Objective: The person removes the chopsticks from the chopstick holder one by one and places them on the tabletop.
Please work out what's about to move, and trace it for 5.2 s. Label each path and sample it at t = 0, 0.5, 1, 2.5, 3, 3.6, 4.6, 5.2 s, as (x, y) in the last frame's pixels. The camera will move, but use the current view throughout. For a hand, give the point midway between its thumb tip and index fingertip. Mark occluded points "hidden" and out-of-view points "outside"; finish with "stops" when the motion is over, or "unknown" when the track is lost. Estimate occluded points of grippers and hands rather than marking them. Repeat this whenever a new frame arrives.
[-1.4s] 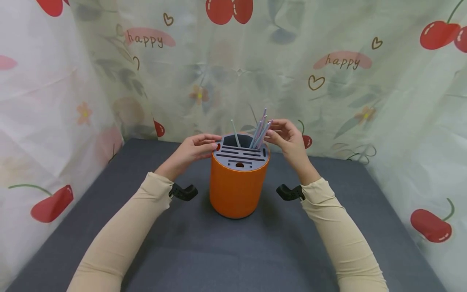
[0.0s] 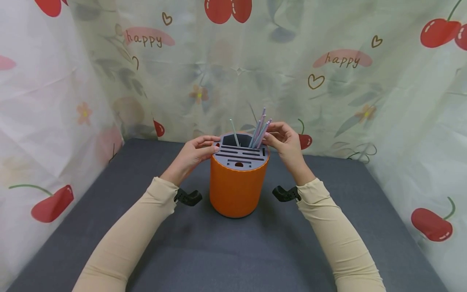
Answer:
purple chopstick: (263, 135) (270, 122) (316, 110) (269, 210) stops
right hand: (264, 132) (275, 111) (333, 73) (266, 180) (266, 179) (277, 132) (261, 137) (261, 136)

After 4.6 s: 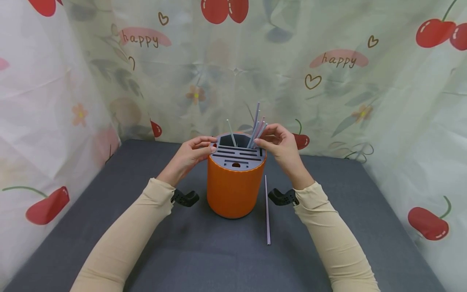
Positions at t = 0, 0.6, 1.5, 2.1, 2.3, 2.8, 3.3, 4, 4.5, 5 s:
pink chopstick: (260, 133) (259, 133) (296, 148) (281, 211) stops
pink chopstick: hidden hidden hidden hidden hidden hidden hidden (262, 136) (269, 122) (283, 166)
right hand: (258, 137) (258, 136) (296, 125) (276, 181) (275, 183) (275, 183) (283, 142) (261, 140) (271, 121) unknown

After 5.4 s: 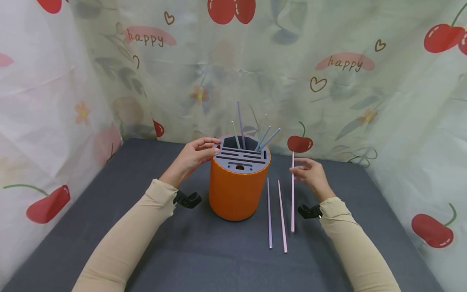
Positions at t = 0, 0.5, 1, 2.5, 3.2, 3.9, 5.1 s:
pink chopstick: (293, 191) (290, 213) stops
blue chopstick: (270, 140) (270, 140) (270, 140) (270, 140) (270, 140) (328, 120) (296, 214)
right hand: (290, 164) (284, 186) (282, 187) (271, 140) (266, 143) (337, 100) (290, 187)

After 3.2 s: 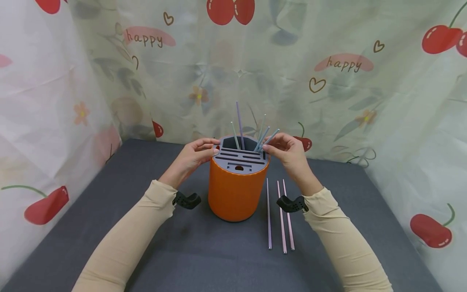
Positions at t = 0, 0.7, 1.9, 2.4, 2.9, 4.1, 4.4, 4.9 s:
blue chopstick: (269, 140) (327, 120) (295, 214) stops
right hand: (265, 144) (336, 100) (289, 188) (288, 189) (289, 188) (282, 133) (268, 137) (264, 143)

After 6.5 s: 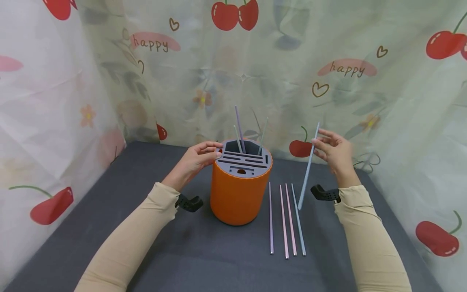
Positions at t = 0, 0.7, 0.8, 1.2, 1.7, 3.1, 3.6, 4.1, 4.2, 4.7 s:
blue chopstick: (309, 166) (306, 218) stops
pale green chopstick: (263, 136) (263, 136) (263, 136) (263, 136) (263, 136) (263, 136) (263, 137) (271, 130) (277, 126) (326, 126)
right hand: (311, 135) (298, 188) (298, 190) (296, 192) (296, 193) (265, 134) (262, 138) (272, 127) (281, 119) (338, 106)

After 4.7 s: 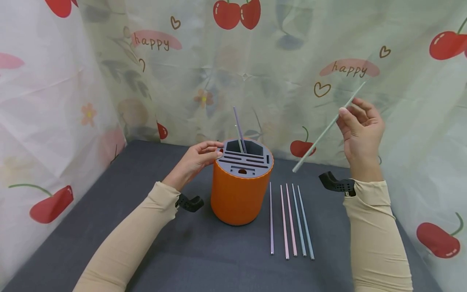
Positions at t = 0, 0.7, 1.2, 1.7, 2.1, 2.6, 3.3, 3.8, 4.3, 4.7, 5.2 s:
pale green chopstick: (329, 127) (316, 203) (313, 219) (311, 221) (311, 221) (316, 233) stops
pale green chopstick: (239, 140) (239, 140) (239, 140) (239, 140) (239, 140) (239, 140) (239, 140) (239, 140) (239, 139) (248, 133) (310, 108)
right hand: (340, 107) (311, 174) (305, 192) (303, 194) (303, 194) (304, 182) (262, 127) (239, 138) (239, 141) (248, 132) (325, 88)

